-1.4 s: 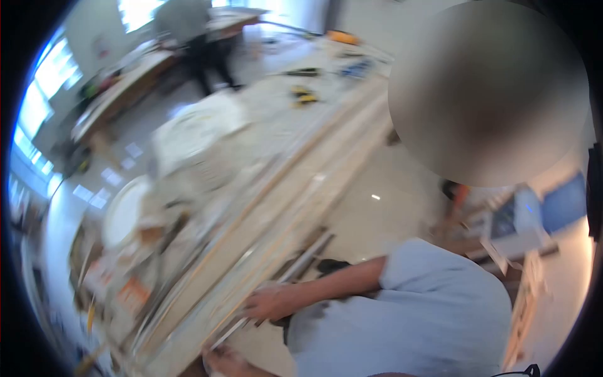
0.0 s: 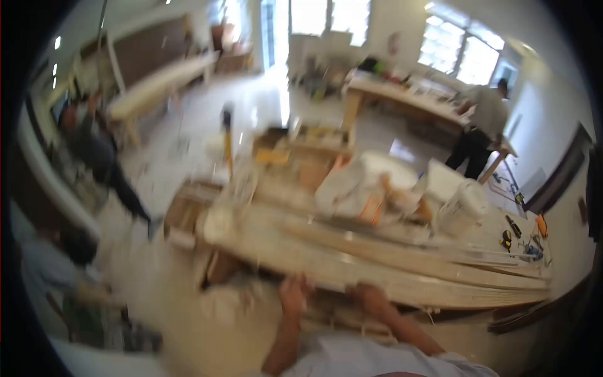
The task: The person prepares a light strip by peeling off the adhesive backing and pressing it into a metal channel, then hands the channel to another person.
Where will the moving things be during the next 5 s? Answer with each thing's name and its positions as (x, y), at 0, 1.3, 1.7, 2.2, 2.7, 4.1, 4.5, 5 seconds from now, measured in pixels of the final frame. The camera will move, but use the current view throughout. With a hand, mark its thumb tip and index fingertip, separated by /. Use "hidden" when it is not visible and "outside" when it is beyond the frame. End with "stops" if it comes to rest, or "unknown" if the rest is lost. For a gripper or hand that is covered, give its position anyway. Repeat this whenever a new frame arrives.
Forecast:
long metal channel with LED strip and red wires: (339, 287) (306, 274) stops
long flexible white plastic strip: (332, 285) (254, 256) (254, 253) stops
left hand: (294, 274)/(298, 273) (235, 252)/(237, 245) (236, 250)/(237, 245) (236, 251)/(238, 246) (234, 250)/(236, 245) (235, 249)/(239, 243) (234, 248)/(238, 243) (235, 243)/(236, 238)
right hand: (351, 294)/(345, 286) (265, 265)/(265, 251) (267, 261)/(264, 251) (265, 265)/(265, 251) (271, 259)/(266, 253) (271, 266)/(261, 250) (271, 265)/(261, 250) (267, 262)/(261, 247)

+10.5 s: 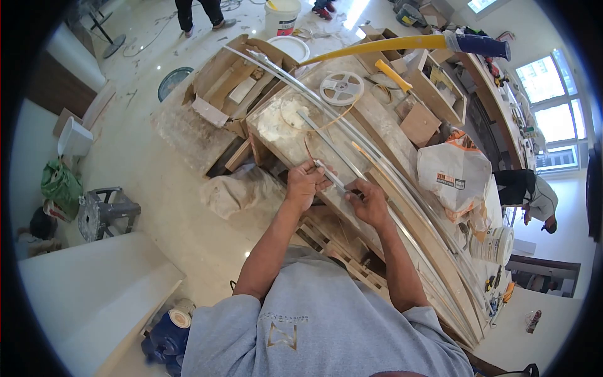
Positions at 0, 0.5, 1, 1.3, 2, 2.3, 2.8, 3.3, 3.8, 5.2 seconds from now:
long metal channel with LED strip and red wires: (397, 238) (396, 238) (396, 237) (395, 246) (384, 242) (385, 238) (391, 239) (391, 239) (390, 236) (388, 235)
long flexible white plastic strip: (335, 180) (335, 181) (334, 181) (338, 187) (334, 189) (333, 187) (335, 183) (336, 181) (336, 182) (386, 238)
left hand: (323, 165)/(324, 160) (323, 165)/(323, 161) (322, 165)/(321, 158) (322, 167)/(320, 160) (323, 167)/(321, 162) (322, 166)/(318, 164) (316, 166)/(319, 160) (317, 166)/(320, 162) (319, 165)/(319, 161) (328, 203)/(339, 178)
right hand: (351, 193)/(349, 186) (348, 194)/(348, 190) (350, 194)/(349, 193) (352, 199)/(349, 195) (341, 217)/(341, 193) (332, 215)/(341, 191) (346, 214)/(348, 191) (347, 210)/(348, 191) (350, 202)/(348, 188) (346, 205)/(350, 190)

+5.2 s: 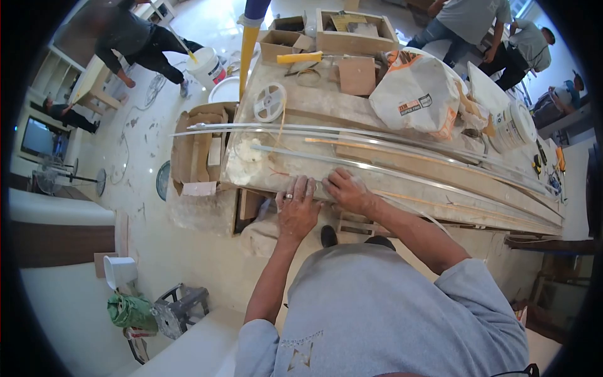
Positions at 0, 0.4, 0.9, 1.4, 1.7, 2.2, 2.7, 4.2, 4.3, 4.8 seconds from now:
long metal channel with LED strip and red wires: (388, 195) (387, 195) (393, 194) (401, 196) (399, 195) (403, 197) (425, 203) (461, 208) stops
long flexible white plastic strip: (388, 199) (392, 201) (395, 199) (404, 203) (402, 201) (406, 202) (418, 210) (497, 213) (511, 215) (558, 218)
left hand: (319, 202)/(311, 177) (320, 203)/(313, 178) (327, 208)/(319, 178) (332, 211)/(326, 178) (333, 210)/(328, 179) (331, 211)/(329, 179) (345, 186)/(351, 182) (363, 189)/(364, 185) (360, 188)/(361, 185) (348, 184)/(350, 180)
right hand: (334, 194)/(327, 180) (334, 193)/(328, 180) (338, 196)/(331, 182) (346, 198)/(339, 181) (350, 202)/(345, 182) (354, 200)/(352, 184) (387, 210)/(384, 195) (492, 213)/(496, 216) (509, 220)/(515, 222) unknown

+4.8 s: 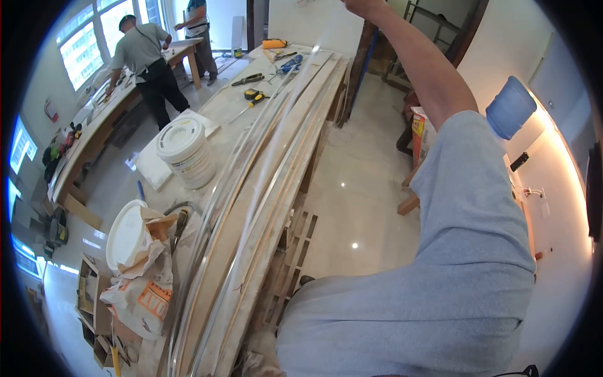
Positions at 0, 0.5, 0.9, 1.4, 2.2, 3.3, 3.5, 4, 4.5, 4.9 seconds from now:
long metal channel with LED strip and red wires: (256, 250) (236, 307) (233, 319) (219, 339) (205, 356) (221, 358) (220, 356) (219, 355) (223, 356) (221, 349)
long flexible white plastic strip: (273, 151) (233, 295) (223, 307) (210, 321) (224, 353) outside outside outside outside outside
left hand: outside/(207, 374) outside outside outside outside outside outside outside outside outside
right hand: (342, 2)/(343, 2) (346, 67)/(339, 63) (313, 112)/(311, 110) (305, 144)/(295, 137) outside outside outside outside outside outside

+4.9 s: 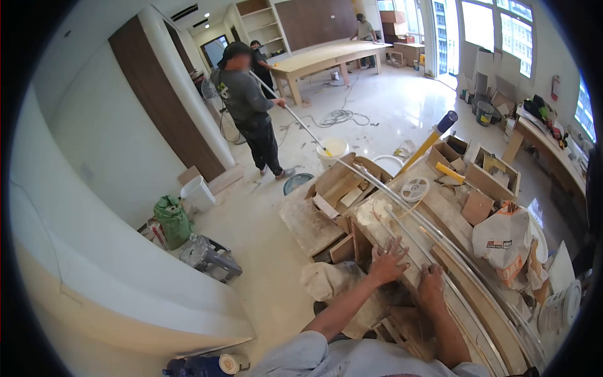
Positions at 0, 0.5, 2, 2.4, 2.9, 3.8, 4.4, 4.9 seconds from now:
long metal channel with LED strip and red wires: (449, 304) (381, 286) (270, 217) (278, 196) (250, 169) (230, 151) (234, 150) (238, 153)
long flexible white plastic strip: (416, 266) (362, 264) (267, 210) (276, 192) (249, 167) (230, 150) (234, 148) (237, 148)
left hand: (406, 265)/(407, 247) (375, 270)/(377, 269) (262, 198)/(269, 197) (268, 172)/(273, 173) (246, 153)/(250, 154) (229, 143)/(232, 143) (233, 140)/(235, 139) (236, 146)/(240, 146)
right hand: (422, 275)/(424, 265) (387, 293)/(388, 288) (280, 238)/(281, 251) (286, 211)/(287, 221) (254, 176)/(256, 187) (231, 154)/(234, 159) (236, 153)/(237, 158) (239, 155)/(239, 159)

